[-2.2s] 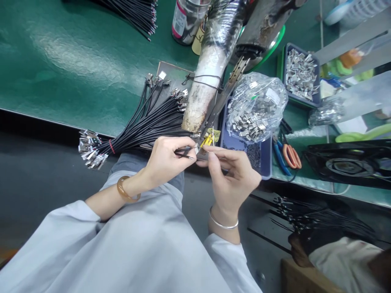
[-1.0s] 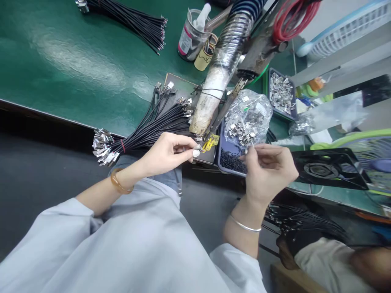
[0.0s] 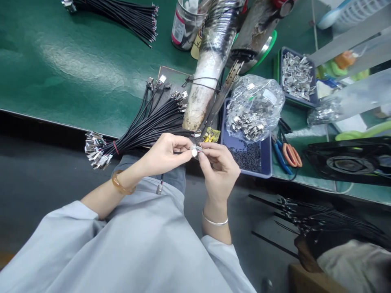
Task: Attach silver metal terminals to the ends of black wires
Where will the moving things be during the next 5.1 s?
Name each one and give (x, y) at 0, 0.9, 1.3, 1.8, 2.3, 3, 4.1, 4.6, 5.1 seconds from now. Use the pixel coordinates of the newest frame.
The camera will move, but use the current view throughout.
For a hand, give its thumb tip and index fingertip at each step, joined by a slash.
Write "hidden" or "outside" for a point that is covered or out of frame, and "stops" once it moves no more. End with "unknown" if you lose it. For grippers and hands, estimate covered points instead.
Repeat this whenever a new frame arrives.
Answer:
silver metal terminal: (199, 148) (199, 149) (199, 143) (200, 141) (200, 142) (202, 142) (199, 144) (200, 143) (202, 158)
left hand: (198, 156)/(193, 161) (194, 154)/(190, 159) (198, 148)/(195, 153) (199, 144)/(197, 148) (197, 148)/(200, 151) (196, 143)/(201, 147) (194, 146)/(196, 148) (195, 143)/(197, 146) (196, 156)/(195, 160)
right hand: (199, 152)/(197, 154) (203, 154)/(202, 155) (202, 152)/(201, 155) (202, 148)/(198, 153) (203, 151)/(201, 156) (202, 147)/(201, 152) (200, 148)/(201, 153) (199, 146)/(200, 153) (246, 155)/(243, 160)

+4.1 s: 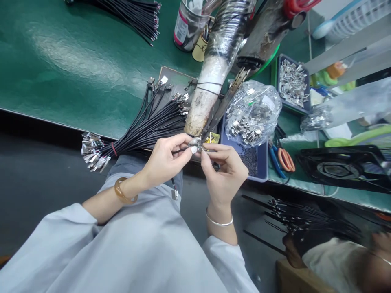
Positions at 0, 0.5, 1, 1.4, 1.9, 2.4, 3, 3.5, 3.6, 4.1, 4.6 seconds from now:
single black wire: (181, 151) (180, 149) (182, 158) (180, 162) (179, 155) (181, 156) (179, 158) (179, 154) (179, 154) (183, 150) (183, 149)
silver metal terminal: (200, 148) (201, 147) (202, 162) (200, 174) (200, 152) (200, 151) (198, 158) (200, 156) (203, 155) (201, 150) (202, 147)
left hand: (195, 150)/(197, 152) (197, 147)/(198, 150) (197, 160)/(195, 164) (199, 172)/(193, 173) (191, 155)/(186, 160) (189, 156)/(188, 161) (193, 161)/(192, 165) (194, 157)/(197, 161) (196, 156)/(198, 159) (194, 151)/(198, 154) (194, 148)/(199, 151)
right hand: (201, 152)/(202, 157) (201, 150)/(201, 157) (247, 162)/(244, 166) (229, 149)/(234, 153) (204, 154)/(204, 156) (204, 151)/(197, 160) (203, 153)/(198, 161) (205, 158)/(203, 153) (220, 161)/(218, 152) (205, 154)/(204, 158) (204, 149)/(204, 153)

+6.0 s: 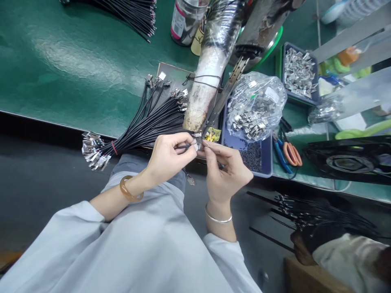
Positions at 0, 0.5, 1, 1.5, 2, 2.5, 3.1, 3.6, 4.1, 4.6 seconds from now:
single black wire: (183, 147) (175, 157) hidden hidden hidden hidden hidden hidden hidden hidden
single black wire: hidden hidden (176, 139) (179, 152) (181, 149) (181, 150) (182, 152) (180, 151) (181, 147) (181, 144)
silver metal terminal: hidden hidden hidden (250, 136) (204, 149) (204, 151) (202, 151) (199, 147) (199, 144) (199, 140)
left hand: (193, 148)/(194, 152) (187, 158)/(188, 160) (184, 138)/(184, 142) (191, 153)/(193, 159) (199, 157)/(192, 157) (198, 156)/(192, 154) (199, 157)/(197, 160) (198, 153)/(194, 157) (195, 146)/(195, 152) (197, 144)/(193, 149)
right hand: (205, 149)/(205, 147) (218, 161)/(221, 160) (244, 134)/(249, 138) (248, 136)/(253, 143) (208, 154)/(208, 155) (212, 157)/(213, 159) (206, 158)/(206, 159) (212, 158)/(214, 161) (202, 151)/(203, 155) (200, 147)/(200, 151)

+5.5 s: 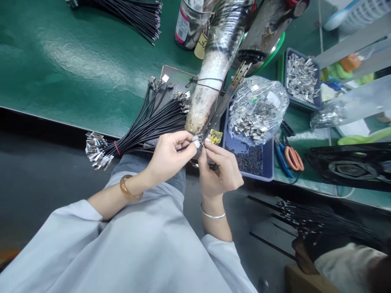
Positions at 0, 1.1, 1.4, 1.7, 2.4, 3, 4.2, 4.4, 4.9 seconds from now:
single black wire: (183, 145) (184, 145) (184, 145) (183, 146) (183, 153) (183, 147) (182, 144) (183, 145) (182, 148)
silver metal terminal: (202, 142) (202, 144) (203, 144) (203, 146) (204, 151) (203, 146) (202, 143) (202, 144) (201, 147)
left hand: (201, 145)/(198, 151) (196, 146)/(199, 151) (197, 144)/(203, 148) (197, 147)/(202, 151) (195, 154)/(196, 158) (197, 148)/(203, 152) (197, 143)/(203, 147) (197, 145)/(203, 150) (196, 148)/(196, 149)
right hand: (201, 148)/(199, 153) (203, 147)/(202, 153) (202, 146)/(201, 152) (204, 151)/(203, 156) (256, 165)/(253, 163) (204, 149)/(204, 155) (204, 147)/(202, 153) (203, 148)/(204, 156) (203, 150)/(203, 156)

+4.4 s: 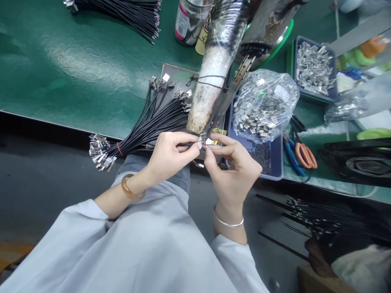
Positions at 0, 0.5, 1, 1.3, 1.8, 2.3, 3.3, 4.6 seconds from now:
single black wire: (185, 145) (185, 148) (185, 147) (185, 146) (185, 148) (187, 158) (183, 152) (180, 155)
silver metal terminal: (205, 144) (204, 146) (204, 144) (204, 143) (205, 146) (209, 167) hidden hidden
left hand: (199, 145)/(206, 150) (198, 147)/(199, 149) (196, 146)/(199, 149) (196, 146)/(201, 149) (197, 149)/(200, 152) (203, 164)/(199, 167) (195, 153)/(192, 158) (196, 158)/(198, 163)
right hand: (206, 148)/(207, 156) (206, 150)/(206, 156) (205, 146)/(205, 153) (206, 145)/(206, 151) (204, 149)/(205, 156) (275, 158)/(260, 164) (214, 155)/(217, 155) (208, 155)/(206, 154)

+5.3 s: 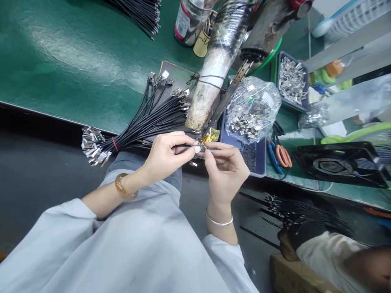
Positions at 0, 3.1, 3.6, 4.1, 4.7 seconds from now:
bundle of black wires with silver terminals: (139, 128) outside hidden hidden outside
left hand: (196, 148)/(199, 152) (82, 202)/(75, 177) unknown

